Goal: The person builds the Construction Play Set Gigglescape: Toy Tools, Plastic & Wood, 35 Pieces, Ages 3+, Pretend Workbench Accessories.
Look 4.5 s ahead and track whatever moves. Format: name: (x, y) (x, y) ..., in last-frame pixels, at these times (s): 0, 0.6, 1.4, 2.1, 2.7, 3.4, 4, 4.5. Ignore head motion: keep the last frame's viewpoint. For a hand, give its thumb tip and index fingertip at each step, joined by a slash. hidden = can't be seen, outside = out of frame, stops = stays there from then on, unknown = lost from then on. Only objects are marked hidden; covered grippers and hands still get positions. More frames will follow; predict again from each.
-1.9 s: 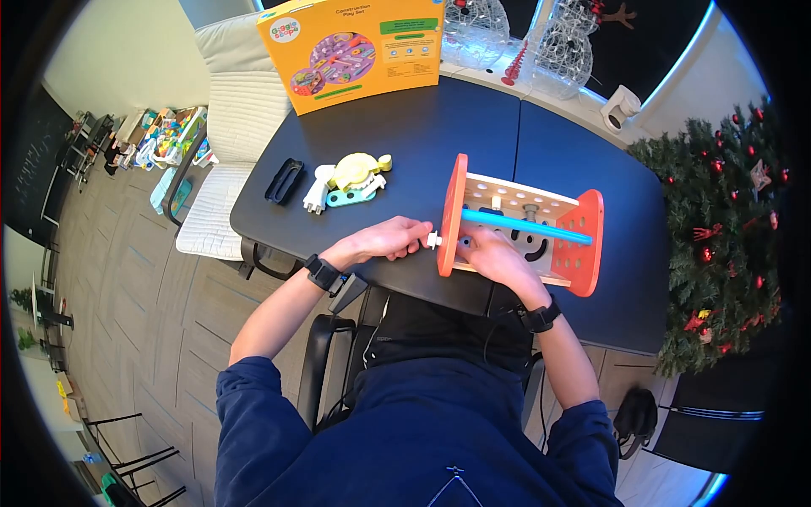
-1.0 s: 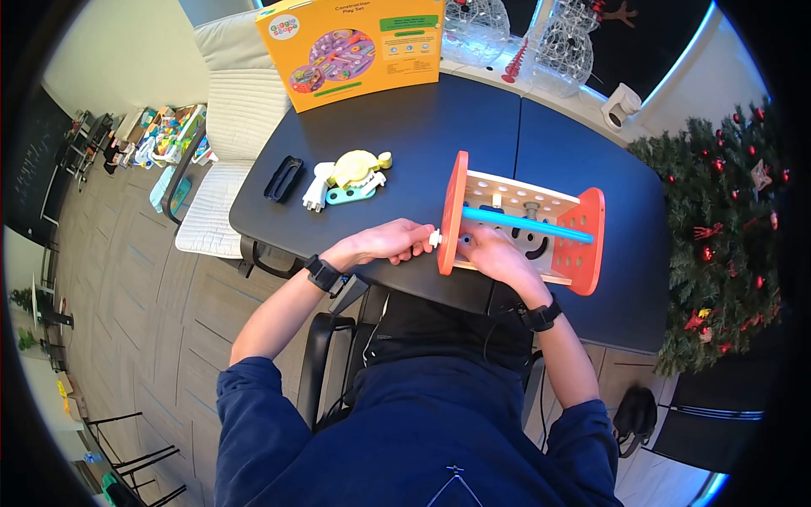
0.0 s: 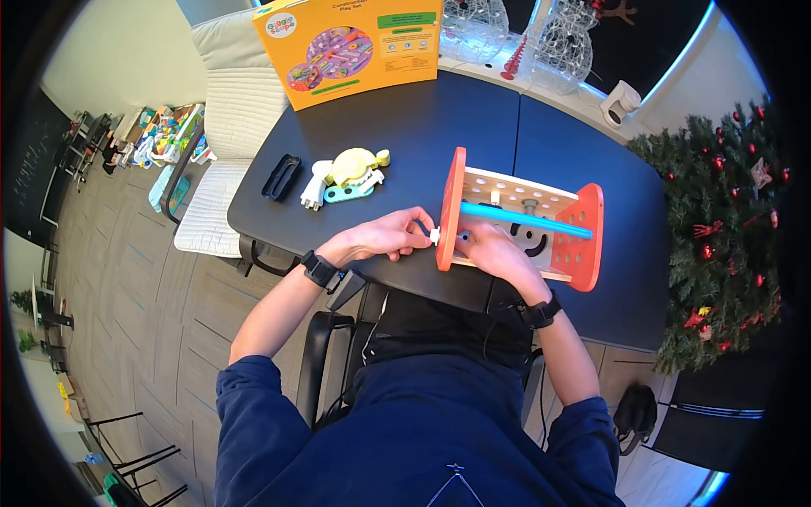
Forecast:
wooden toy workbench with red ends: (521, 222) (521, 222) (520, 222) (520, 220) (520, 223) (519, 230) (527, 191) (514, 210)
white toy screw: (435, 234) (434, 237) (435, 236) (436, 236) (454, 244) (480, 258) (512, 196) (491, 205)
gray toy nut: (464, 236) (464, 236) (464, 235) (463, 235) (459, 240) (454, 248) (469, 184) (463, 198)
left hand: (435, 228)/(428, 241) (435, 228)/(428, 238) (436, 237)/(430, 242) (433, 241)/(426, 233) (480, 201)/(457, 140) (470, 207)/(454, 141) (447, 139)/(452, 122) (437, 172)/(451, 166)
right hand: (451, 240)/(456, 234) (452, 240)/(455, 233) (451, 238)/(454, 231) (453, 238)/(450, 231) (464, 231)/(472, 234) (611, 229)/(574, 232) (622, 217)/(597, 205) (600, 240)/(572, 229)

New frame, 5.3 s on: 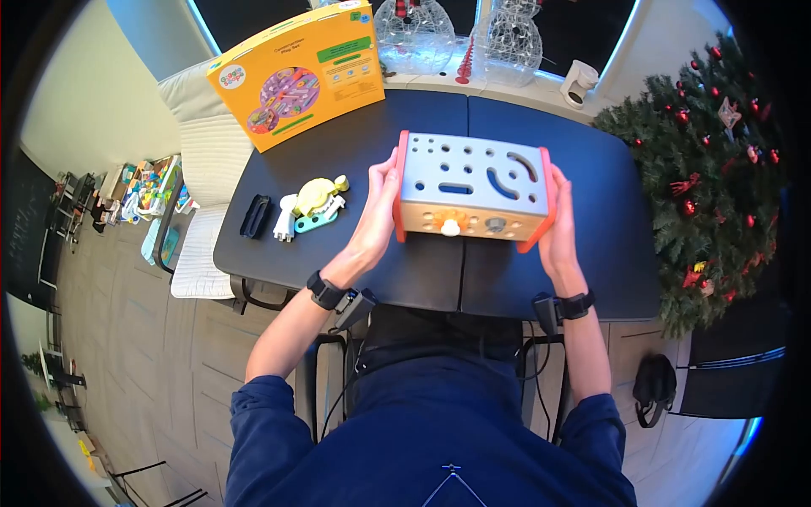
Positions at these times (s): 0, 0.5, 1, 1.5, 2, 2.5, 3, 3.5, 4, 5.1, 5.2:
wooden toy workbench with red ends: (473, 186) (465, 197) stops
white toy screw: (399, 184) (389, 171) stops
white toy screw: (335, 204) (338, 203) (342, 203) (486, 158) (534, 194) (529, 198) (528, 200) (527, 200) (524, 205) stops
left hand: (390, 169)/(401, 157) (343, 173)/(344, 176) (341, 211)/(330, 212) (491, 177)/(482, 171) (529, 208)/(514, 203) (526, 216)/(519, 190) (522, 214)/(521, 171) (522, 211)/(531, 151) (524, 214)/(530, 150) (522, 220)/(530, 157) (519, 218)/(531, 159)
right hand: (569, 180)/(543, 167) (547, 191)/(539, 174) (547, 194)/(541, 174) (539, 196)/(536, 177) (554, 205)/(536, 191) (528, 198)/(533, 191) (534, 207)/(532, 193) (525, 194)/(533, 185) (517, 190)/(534, 189) (531, 204)/(538, 199) (529, 202)/(534, 195)

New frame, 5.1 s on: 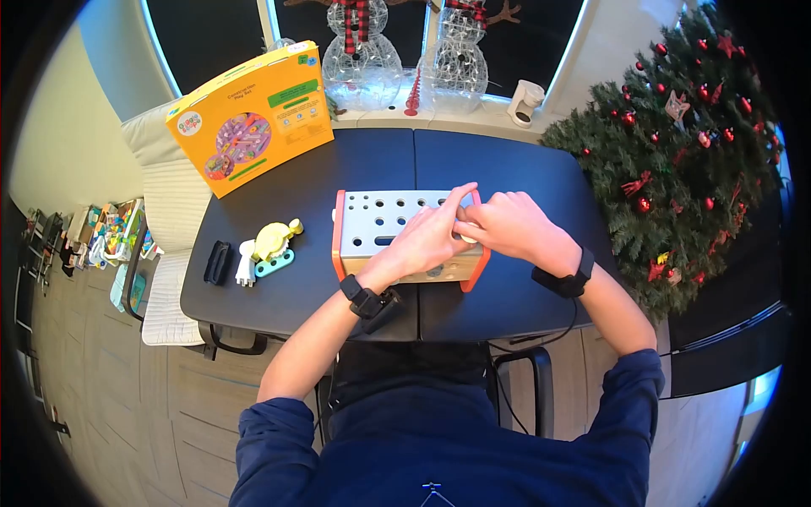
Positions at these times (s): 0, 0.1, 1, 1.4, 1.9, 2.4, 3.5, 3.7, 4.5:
left hand: (469, 247)/(471, 186) (465, 245)/(472, 188) (474, 250)/(473, 177) (459, 244)/(473, 184) (462, 244)/(471, 195) (462, 245)/(476, 192) (453, 241)/(482, 200) (448, 240)/(481, 205) (447, 248)/(481, 200)

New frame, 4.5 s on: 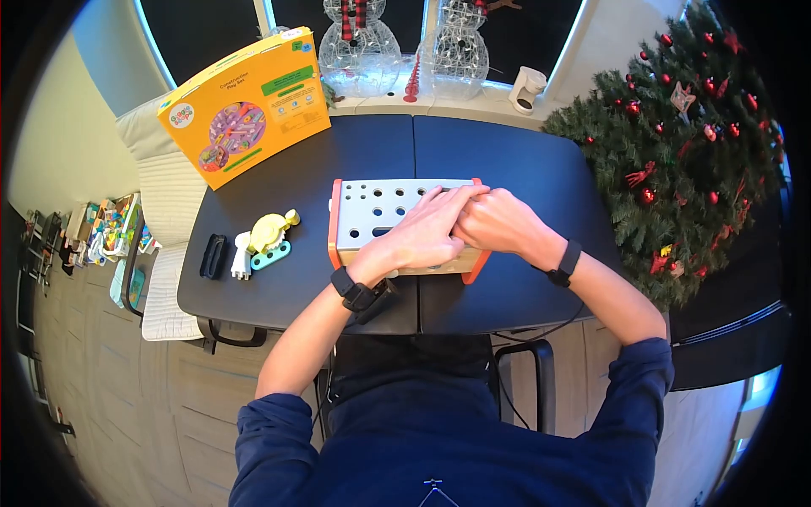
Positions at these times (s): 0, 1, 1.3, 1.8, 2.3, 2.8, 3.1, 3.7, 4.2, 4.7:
yellow toy saw with white base: (264, 234) (264, 234) (264, 234) (251, 192) (326, 175) (333, 183) (333, 196) (333, 189) stops
teal three-hole strip: (270, 255) (270, 255) (270, 255) (270, 255) (270, 255) (270, 255) (270, 255) (270, 255) (282, 241) (342, 235)
left hand: (449, 239)/(484, 189) (370, 201)/(389, 184) (243, 248)/(231, 222) (259, 219)/(245, 200) (351, 176)/(329, 149) (354, 181)/(337, 151) (358, 181)/(339, 156) (309, 217)/(300, 165) (281, 254)/(277, 240) (337, 248)/(344, 213)
right hand: (466, 223)/(475, 222) (457, 234)/(487, 227) (481, 265)/(499, 265) (440, 252)/(458, 255) (382, 147)/(359, 128) (384, 158)/(353, 146) (384, 161)/(356, 151) (386, 171)/(354, 154) (387, 171)/(357, 153) (364, 154)/(357, 154)

